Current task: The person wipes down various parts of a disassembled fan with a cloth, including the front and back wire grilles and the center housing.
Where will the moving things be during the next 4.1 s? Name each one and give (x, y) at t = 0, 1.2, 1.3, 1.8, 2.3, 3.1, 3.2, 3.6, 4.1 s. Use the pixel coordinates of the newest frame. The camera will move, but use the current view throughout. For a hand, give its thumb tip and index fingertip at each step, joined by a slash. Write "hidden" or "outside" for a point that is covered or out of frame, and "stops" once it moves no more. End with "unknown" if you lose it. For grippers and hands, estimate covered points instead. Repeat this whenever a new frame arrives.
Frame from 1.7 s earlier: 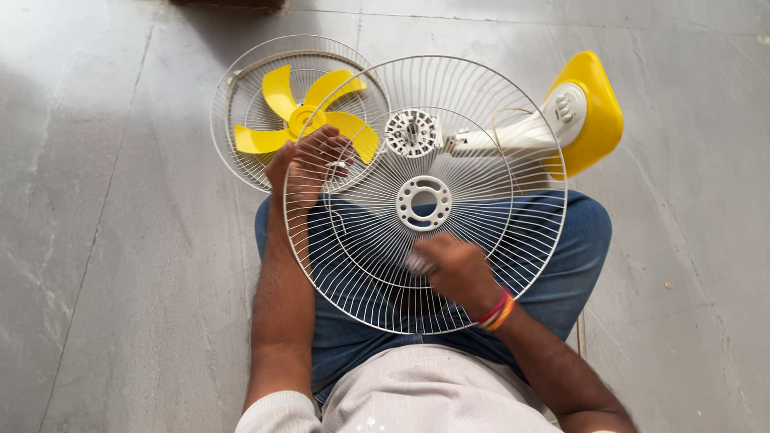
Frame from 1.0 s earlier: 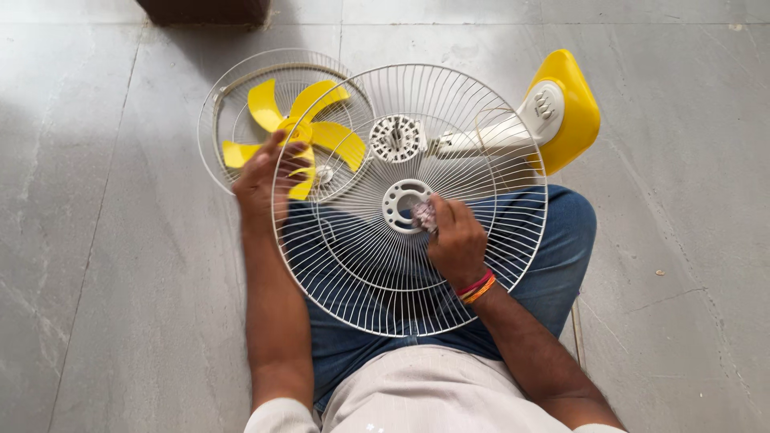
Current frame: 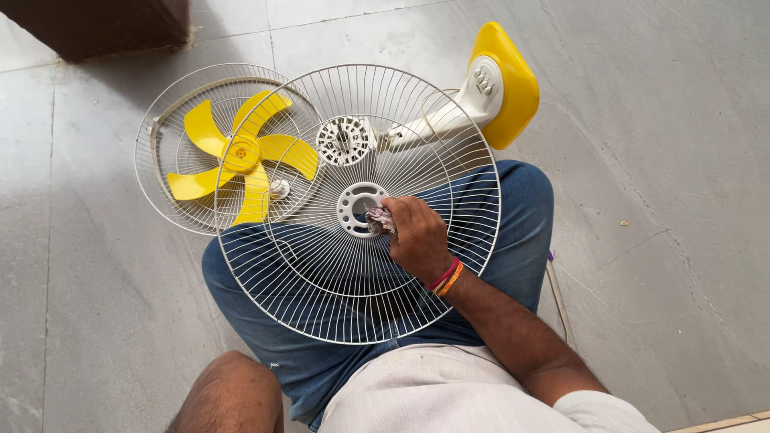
small crumpled cloth: (380, 220) (382, 218) (383, 219) (412, 164) (371, 191) (416, 165) (419, 153) (399, 188) (398, 189)
left hand: (222, 283)/(199, 281) (158, 178)/(133, 163) (174, 168)/(182, 147) (206, 214)/(247, 146) (212, 209)/(247, 146) stops
right hand: (391, 221)/(386, 200) (384, 220)/(394, 205) (381, 217)/(394, 203) (410, 169)/(424, 154) (376, 194)/(375, 182) (405, 166)/(414, 154) (413, 161)/(424, 142) (400, 184)/(401, 169) (400, 188)/(405, 173)

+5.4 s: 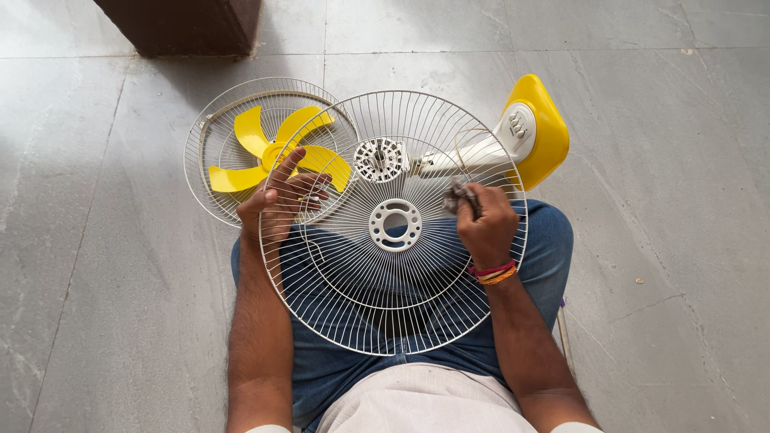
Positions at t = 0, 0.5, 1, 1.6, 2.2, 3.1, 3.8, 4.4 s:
small crumpled cloth: (461, 198) (445, 160) (420, 188) (431, 194) (436, 195) (451, 194) (436, 210) (400, 234)
left hand: (274, 195)/(302, 150) (272, 194)/(301, 148) (273, 197)/(301, 150) (271, 194)/(302, 150) (273, 193)/(302, 149) (274, 195)/(302, 150) (280, 192)/(305, 150) (390, 247)/(385, 215)
right hand: (465, 198)/(469, 187) (449, 162)/(452, 147) (429, 192)/(423, 179) (444, 195)/(434, 182) (446, 198)/(442, 183) (457, 197)/(457, 182) (440, 210)/(440, 197) (401, 240)/(399, 220)

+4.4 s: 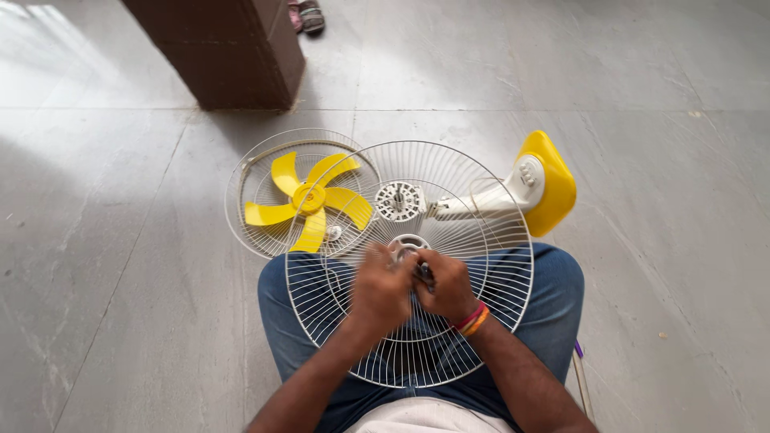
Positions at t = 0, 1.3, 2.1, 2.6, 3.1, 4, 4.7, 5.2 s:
small crumpled cloth: (415, 267) (371, 253) (363, 242) (339, 243) hidden hidden hidden (339, 239)
left hand: (406, 278)/(403, 248) (380, 259)/(385, 258) (373, 258)/(381, 244) (369, 258)/(378, 243) (367, 259)/(375, 240) (370, 257)/(377, 237) (374, 256)/(376, 239) (364, 257)/(365, 236)
right hand: (417, 273)/(416, 254) (425, 251)/(449, 219) stops

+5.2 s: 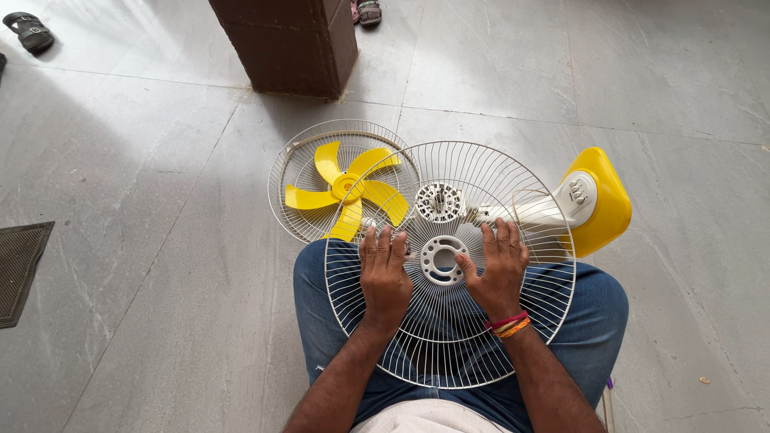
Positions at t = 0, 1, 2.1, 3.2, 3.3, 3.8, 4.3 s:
small crumpled cloth: (375, 235) hidden hidden (398, 226) (399, 227) (418, 227) (416, 232)
left hand: (398, 255)/(402, 234) (410, 260)/(417, 240) (415, 257)/(420, 242) (401, 229)/(408, 214) (401, 229)/(408, 214) (420, 235)/(426, 226) (424, 239)/(423, 229)

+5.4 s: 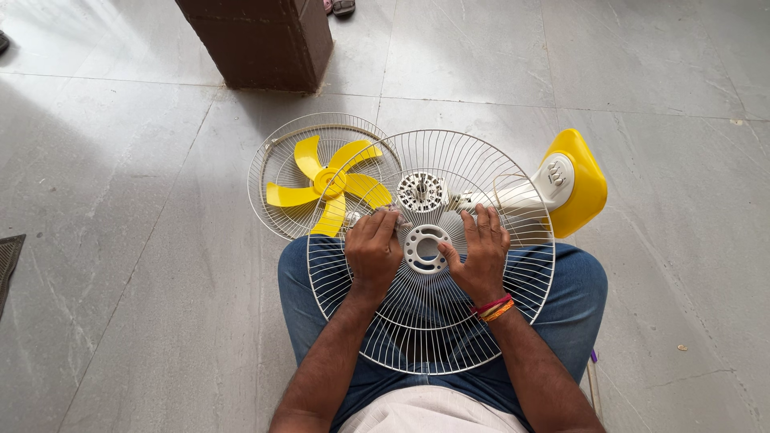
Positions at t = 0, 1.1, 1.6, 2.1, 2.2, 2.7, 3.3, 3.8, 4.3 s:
white wire fan grille with ring hub: (428, 250) (427, 251) (429, 249) (432, 233) (430, 231) (419, 240) stops
small crumpled cloth: (392, 219) (451, 237) (473, 233) (445, 244) (422, 259) (448, 254) (469, 236) (459, 244) (463, 241)
left hand: (396, 223)/(395, 214) (396, 233)/(393, 220) (291, 209)/(327, 184) (297, 211)/(346, 167) (297, 214)/(339, 165) (292, 203)/(342, 172) (297, 210)/(338, 175) (295, 208)/(330, 174) (295, 210)/(330, 174)
right hand: (441, 244)/(465, 214) (451, 243)/(457, 231) (462, 233)/(474, 225) (440, 249)/(444, 234) (422, 267)/(422, 253) (445, 254)/(449, 241) (467, 241)/(467, 226) (459, 246)/(461, 233) (461, 245)/(465, 230)

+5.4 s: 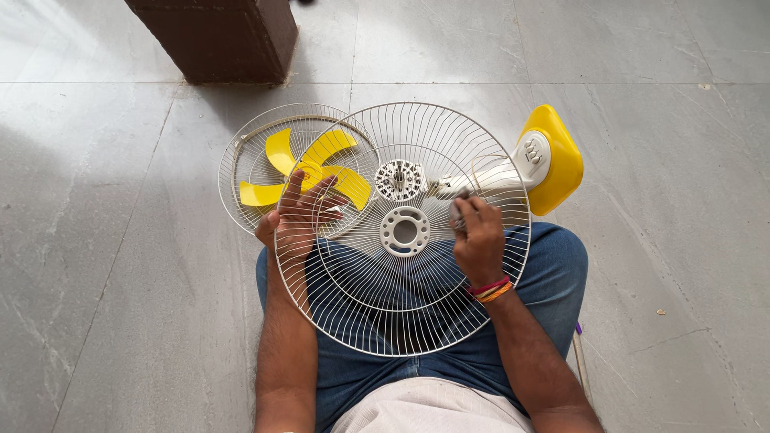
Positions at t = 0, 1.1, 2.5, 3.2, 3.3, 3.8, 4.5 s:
small crumpled cloth: (460, 210) (493, 200) (466, 218) (379, 297) (380, 291) (379, 289) (389, 283)
right hand: (454, 220)/(458, 200) (492, 216)/(489, 196) (458, 222)/(461, 208) (380, 317)/(376, 309) (378, 308)/(377, 299) (377, 304)/(376, 299) (383, 298)/(381, 290)

